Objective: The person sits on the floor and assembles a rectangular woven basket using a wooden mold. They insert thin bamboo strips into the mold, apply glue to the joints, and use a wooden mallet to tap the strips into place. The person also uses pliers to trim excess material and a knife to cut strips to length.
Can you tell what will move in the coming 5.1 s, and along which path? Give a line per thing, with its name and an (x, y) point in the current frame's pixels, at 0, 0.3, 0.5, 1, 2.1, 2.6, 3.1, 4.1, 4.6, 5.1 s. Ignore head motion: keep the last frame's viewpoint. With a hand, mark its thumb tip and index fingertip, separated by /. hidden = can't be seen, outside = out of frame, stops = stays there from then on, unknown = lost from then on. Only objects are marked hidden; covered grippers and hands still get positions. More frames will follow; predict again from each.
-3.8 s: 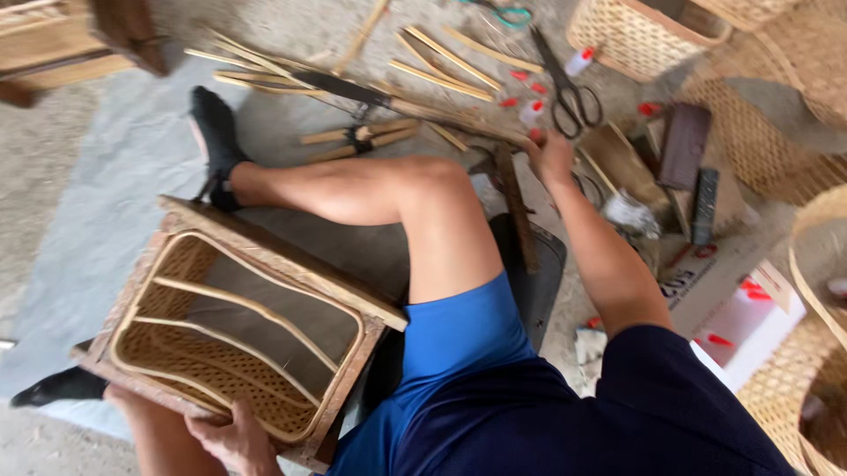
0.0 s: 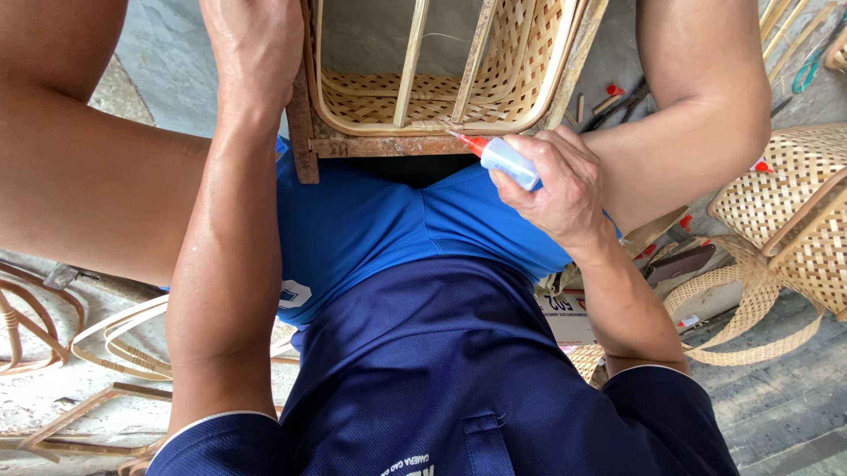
wooden mold with woven basket: (443, 33) (435, 42) (431, 44) (421, 50) outside outside outside outside outside outside
glue bottle with red nozzle: (507, 161) (527, 165) (533, 165) (581, 164) outside outside outside outside outside outside
left hand: outside/(283, 1) outside outside/(266, 8) outside outside outside outside outside outside outside
right hand: (492, 165)/(514, 140) (511, 168)/(535, 144) (519, 168)/(540, 145) (562, 169)/(585, 147) outside outside outside outside outside outside

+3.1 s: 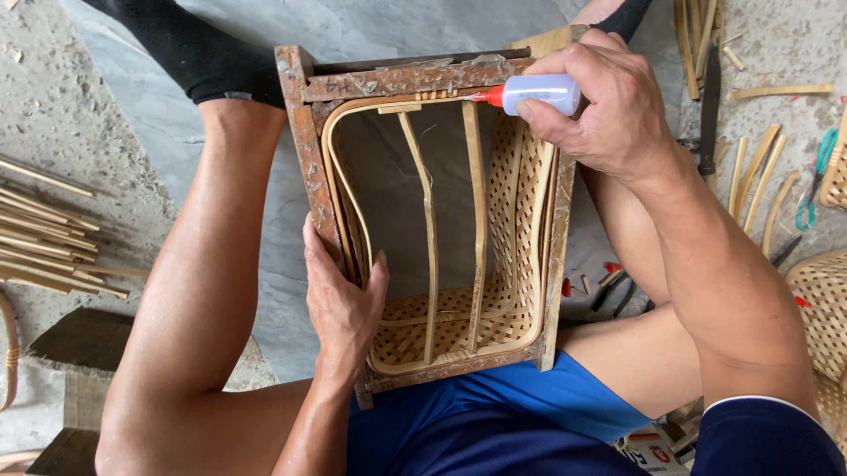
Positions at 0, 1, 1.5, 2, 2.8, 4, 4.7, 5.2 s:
wooden mold with woven basket: (434, 225) (422, 226) (416, 225) (406, 222) (411, 199) (396, 180) (455, 201) (460, 209)
glue bottle with red nozzle: (533, 95) (591, 95) (587, 102) (794, 169) (747, 259) (738, 271) stops
left hand: (379, 258)/(307, 218) (377, 261)/(303, 218) (373, 262)/(302, 220) (364, 260)/(308, 227) (290, 332)/(279, 299) (217, 24)/(212, 50) (312, 345)/(306, 339) (271, 349)/(280, 330)
right hand: (524, 105)/(537, 83) (580, 104)/(595, 88) (577, 114)/(594, 91) (795, 198)/(801, 164) (750, 242)/(756, 237) (497, 301)/(487, 300) (576, 231)/(587, 196) (594, 235)/(594, 199)

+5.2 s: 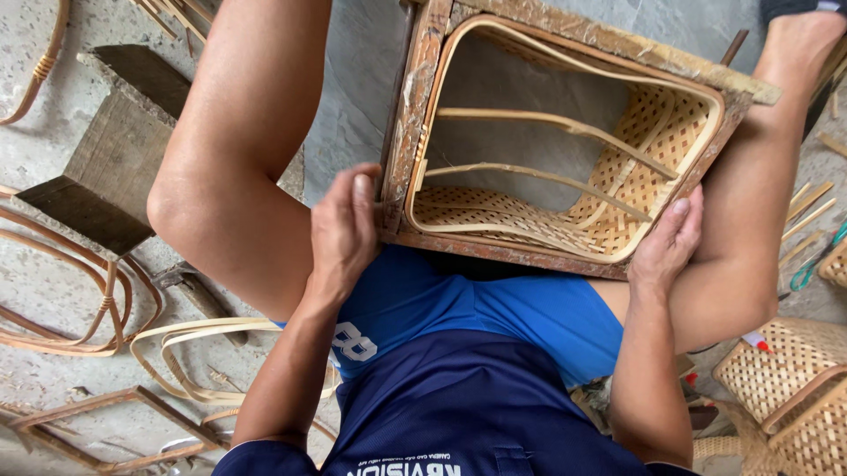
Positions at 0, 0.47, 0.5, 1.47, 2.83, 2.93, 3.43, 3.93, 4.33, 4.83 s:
wooden mold with woven basket: (556, 139) (543, 166) (534, 166) (467, 169) (493, 169) (498, 176) (497, 187) (474, 184) (460, 173) (462, 150)
long knife with wooden handle: hidden hidden hidden hidden hidden hidden (622, 320) (575, 390) hidden hidden
left hand: (363, 175)/(370, 166) (404, 231)/(402, 201) (435, 241)/(434, 211) (459, 278)/(483, 241) (493, 261)/(504, 239) (491, 259)/(502, 237) (499, 260)/(508, 231) (479, 277)/(498, 244) (463, 278)/(478, 251) (466, 273)/(481, 243)
right hand: (683, 203)/(689, 174) (632, 237)/(661, 209) (616, 244)/(646, 214) (497, 286)/(519, 249) unknown

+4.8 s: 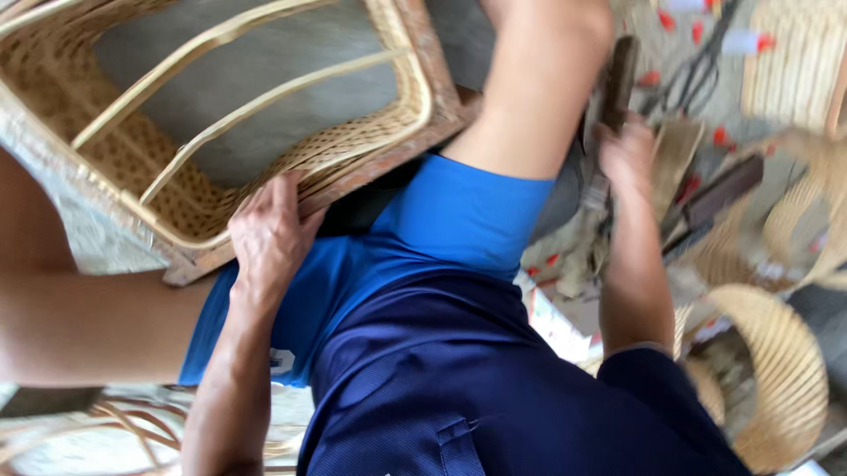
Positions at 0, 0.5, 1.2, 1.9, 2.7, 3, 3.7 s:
wooden mold with woven basket: (232, 99) (246, 117) (237, 124) (245, 89) (242, 97) (250, 106) (260, 108)
wooden mallet block: (609, 116) (544, 78) (492, 112) (398, 92) (315, 68) hidden hidden
left hand: (322, 213)/(295, 177) (331, 199)/(302, 171) (332, 193)/(306, 170) (326, 165)/(316, 159) (336, 168)/(331, 155) (326, 181)/(318, 169) (335, 204)/(320, 175)
right hand: (601, 122)/(621, 106) (461, 110)/(450, 81) (450, 111)/(410, 108) (342, 140)/(310, 107) (338, 134)/(300, 83) unknown

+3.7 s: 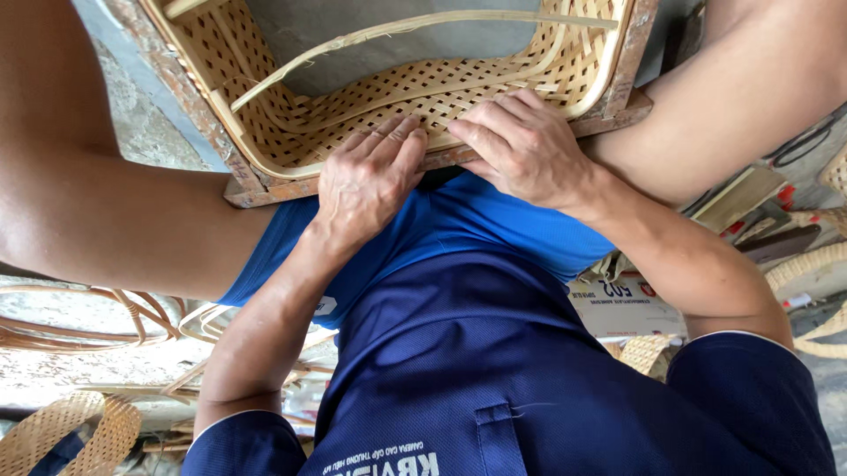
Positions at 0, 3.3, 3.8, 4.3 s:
wooden mold with woven basket: (397, 53) outside stops
thin bamboo strip: hidden (458, 57) (449, 74) (446, 53)
right hand: (465, 173)/(449, 122) outside outside outside

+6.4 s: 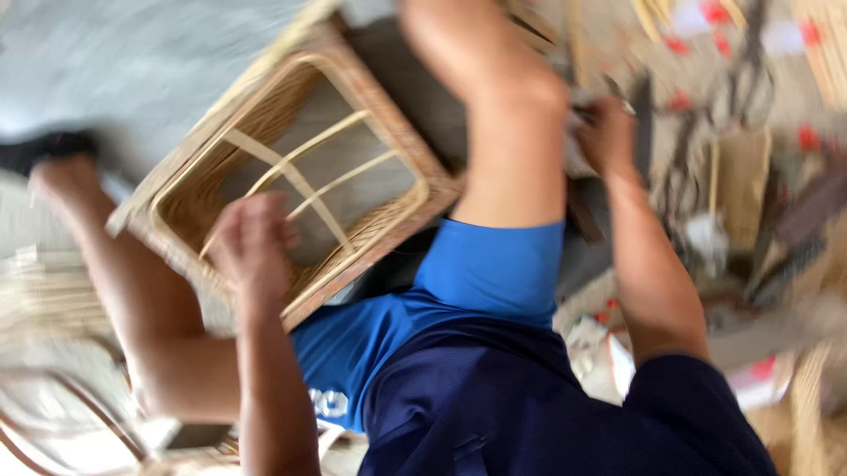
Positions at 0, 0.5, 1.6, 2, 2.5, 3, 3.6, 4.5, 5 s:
metal pliers: (602, 108) (385, 62) (324, 39) (322, 41) (309, 74) (281, 89) outside (574, 90) (571, 151)
left hand: (263, 203)/(277, 207) (403, 160)/(402, 135) (421, 93)/(443, 98) (420, 88)/(445, 93) (399, 126)/(424, 129) (373, 130)/(397, 127) (303, 177)/(334, 172) (304, 230)/(324, 233) (363, 200)/(372, 190)
right hand: (574, 120)/(582, 109) (423, 98)/(400, 79) (356, 53)/(360, 64) (368, 59)/(370, 60) (343, 99)/(345, 94) (333, 104)/(333, 104) outside unknown

